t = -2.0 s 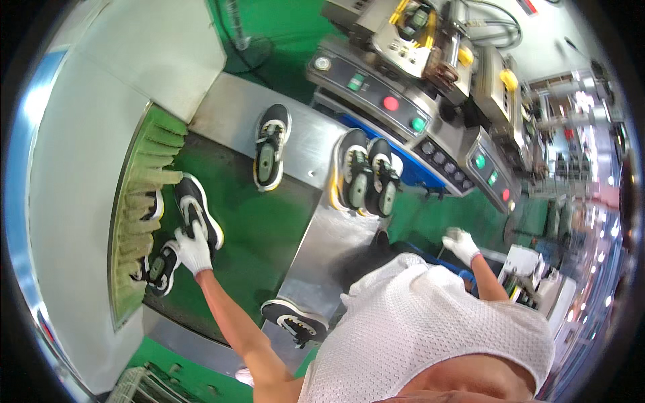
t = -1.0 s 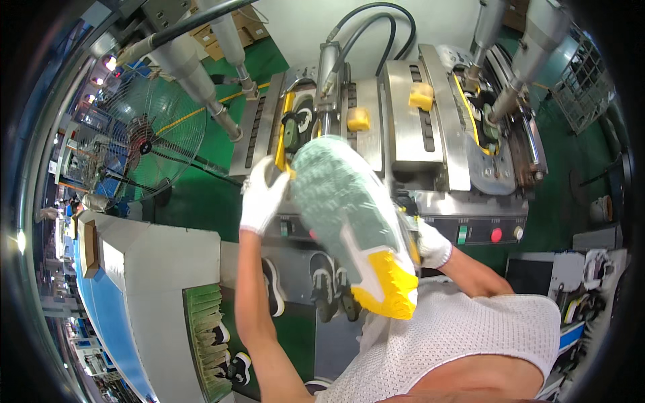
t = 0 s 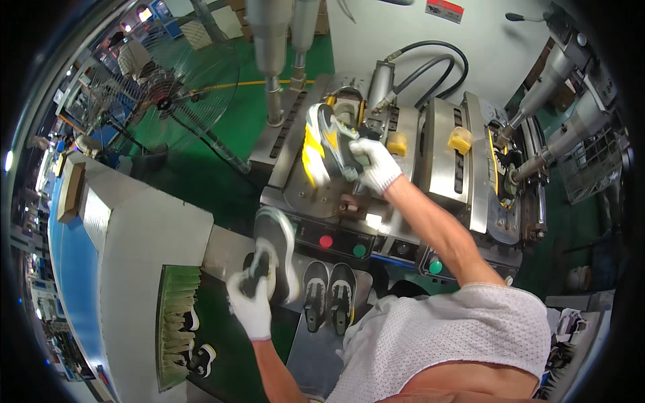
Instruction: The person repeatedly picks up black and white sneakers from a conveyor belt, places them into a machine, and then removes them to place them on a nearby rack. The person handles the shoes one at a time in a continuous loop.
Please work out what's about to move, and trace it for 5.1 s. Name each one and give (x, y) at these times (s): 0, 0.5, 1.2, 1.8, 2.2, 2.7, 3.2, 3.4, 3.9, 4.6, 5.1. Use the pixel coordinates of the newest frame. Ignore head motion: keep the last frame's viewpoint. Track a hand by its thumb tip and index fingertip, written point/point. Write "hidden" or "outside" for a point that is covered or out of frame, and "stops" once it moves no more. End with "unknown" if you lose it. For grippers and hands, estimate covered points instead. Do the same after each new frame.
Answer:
black and white sneaker: (328, 144) (330, 142) (304, 178) (304, 178) hidden hidden hidden hidden hidden hidden hidden
black and white sneaker: (272, 257) (302, 390) (286, 396) stops
black and white sneaker: (315, 295) (315, 295) (315, 295) (305, 293) (370, 332) (521, 359) (532, 359) (534, 362) (535, 363) (539, 365) (535, 359)
black and white sneaker: (342, 297) (342, 297) (342, 297) (336, 294) (417, 351) outside outside outside stops
left hand: (262, 282)/(245, 275) (297, 394)/(287, 402) (305, 337)/(285, 335) (314, 304)/(296, 293) (365, 340)/(360, 319) (510, 355)/(521, 339) (521, 359)/(535, 342) (524, 363)/(540, 345) (529, 365)/(541, 348) (521, 360)/(542, 343) (516, 365)/(532, 346)
right hand: (353, 149)/(350, 144) (334, 126)/(345, 123) (369, 261)/(358, 233) (333, 291)/(338, 282) (422, 351)/(429, 340) outside outside outside outside outside outside

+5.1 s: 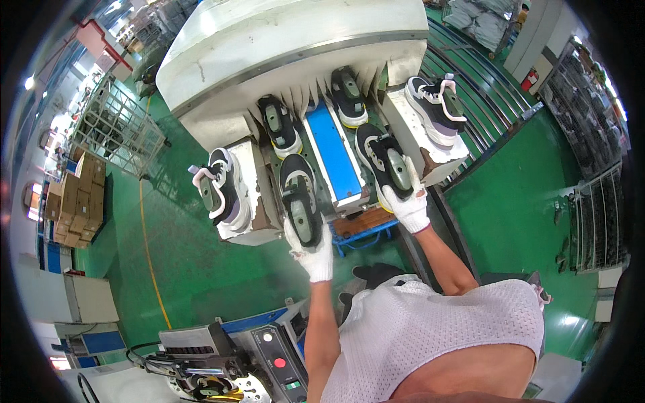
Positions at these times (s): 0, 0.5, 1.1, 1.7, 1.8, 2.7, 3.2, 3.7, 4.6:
black and white sneaker: (300, 199) (300, 194) (291, 165) stops
black and white sneaker: (384, 164) (386, 160) (361, 178) stops
black and white sneaker: outside outside outside outside outside outside (278, 358) (295, 324) (201, 393)
black and white sneaker: (201, 397) (201, 397) (201, 397) (201, 397) (201, 397) (201, 397) (201, 397) (206, 377) outside
left hand: (324, 223)/(289, 217) (326, 218)/(284, 211) (335, 307)/(325, 307) (462, 390)/(472, 391) (483, 388)/(498, 382) outside (225, 401)/outside (201, 375)/(199, 378) outside
right hand: (386, 191)/(407, 159) (387, 190)/(410, 156) (346, 292)/(333, 277) (349, 279)/(340, 274) (345, 281)/(336, 274) outside (300, 372)/(280, 359) (302, 347)/(289, 330) (199, 379)/(194, 364)

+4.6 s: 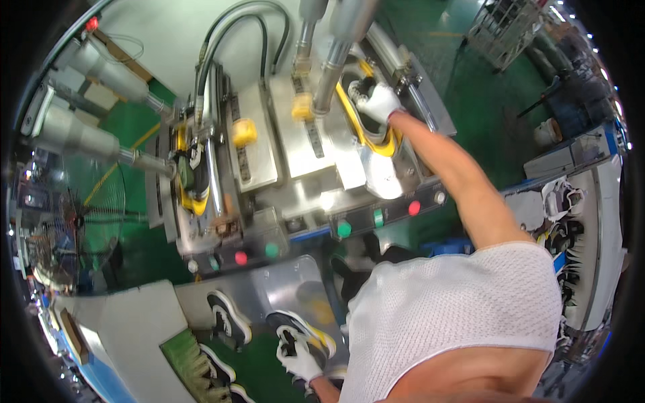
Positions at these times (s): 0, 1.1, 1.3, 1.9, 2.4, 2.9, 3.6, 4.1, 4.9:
black and white sneaker: hidden (313, 384) (321, 380) (334, 327) (498, 289) hidden hidden hidden hidden
black and white sneaker: (300, 338) (307, 322) (310, 323) (382, 327) (522, 321) (605, 299) hidden hidden hidden
black and white sneaker: (218, 367) (218, 367) (218, 367) (218, 367) (218, 367) (218, 367) (218, 367) (218, 367) (250, 361)
left hand: (297, 343)/(283, 342) (338, 379)/(329, 387) (340, 370)/(332, 379) (346, 333)/(326, 325) (476, 300)/(478, 282) unknown
right hand: (358, 101)/(373, 98) (327, 332)/(317, 310) (320, 327)/(316, 311) (390, 321)/(396, 314) (513, 328)/(511, 320) unknown

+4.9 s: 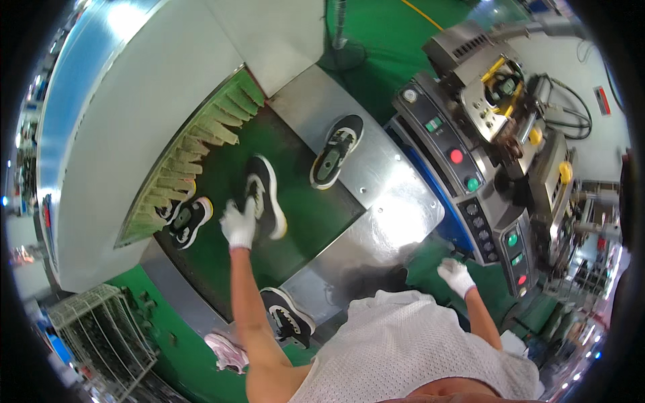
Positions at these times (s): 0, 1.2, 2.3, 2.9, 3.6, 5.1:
black and white sneaker: (505, 86) (487, 83) (320, 268) (323, 251) (343, 268) hidden
black and white sneaker: hidden (574, 218) hidden hidden hidden (533, 193)
black and white sneaker: (262, 196) (527, 239) (496, 84) (506, 81) stops
black and white sneaker: (190, 222) (190, 222) (190, 222) (190, 222) (200, 222) (510, 326)
left hand: (250, 198)/(230, 198) (500, 78)/(485, 53) (329, 271)/(308, 279) (340, 273)/(316, 275) (185, 230)/(181, 230) (545, 200)/(542, 183)
right hand: (436, 270)/(442, 261) (530, 281)/(529, 246) (485, 74)/(493, 77) (466, 165)/(483, 136) (457, 264)/(473, 242) (492, 344)/(495, 335)

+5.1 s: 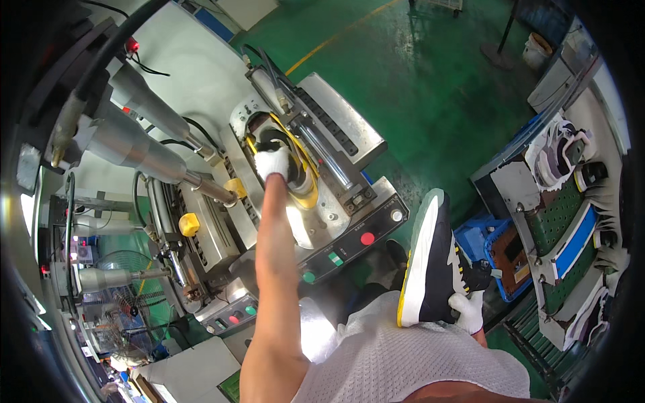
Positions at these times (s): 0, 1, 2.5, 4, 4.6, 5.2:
black and white sneaker: hidden hidden (342, 384) (581, 219) stops
black and white sneaker: (285, 161) (291, 361) (325, 373) hidden hidden hidden
black and white sneaker: (435, 260) (295, 151) hidden hidden hidden hidden
left hand: (284, 146)/(269, 151) (306, 371)/(298, 372) (349, 382)/(344, 384) (549, 250)/(549, 221) outside outside
right hand: (451, 298)/(457, 264) (285, 158)/(296, 138) (342, 362)/(336, 348) (581, 250)/(594, 244) (399, 289)/(395, 273) (357, 322)/(353, 306)

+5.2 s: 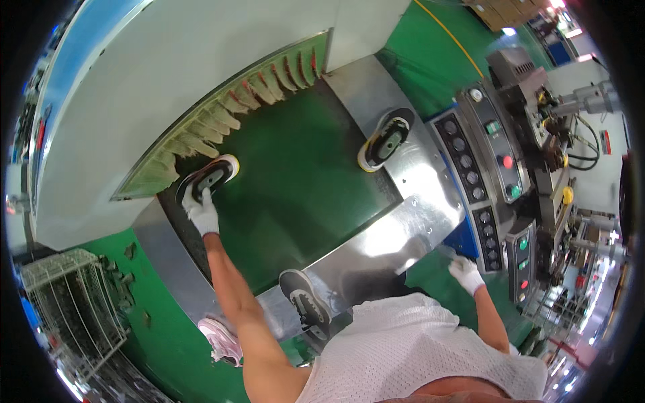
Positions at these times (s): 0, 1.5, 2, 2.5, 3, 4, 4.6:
black and white sneaker: hidden (529, 114) (529, 114) (524, 106) (483, 162) (478, 190) (520, 234)
black and white sneaker: (209, 178) (545, 246) (549, 238) (547, 248) (544, 235) (548, 281) (547, 300)
left hand: (204, 191)/(189, 186) (513, 185)/(520, 171) (530, 114)/(528, 95) (527, 99)/(515, 81) (465, 166)/(454, 151) (464, 181)/(464, 154) (517, 253)/(528, 236)
right hand: (449, 269)/(454, 259) (531, 275)/(528, 252) (536, 272)/(530, 249) (535, 287)/(537, 262) (548, 265)/(539, 241) (528, 309)/(533, 287) (525, 325)/(531, 306)

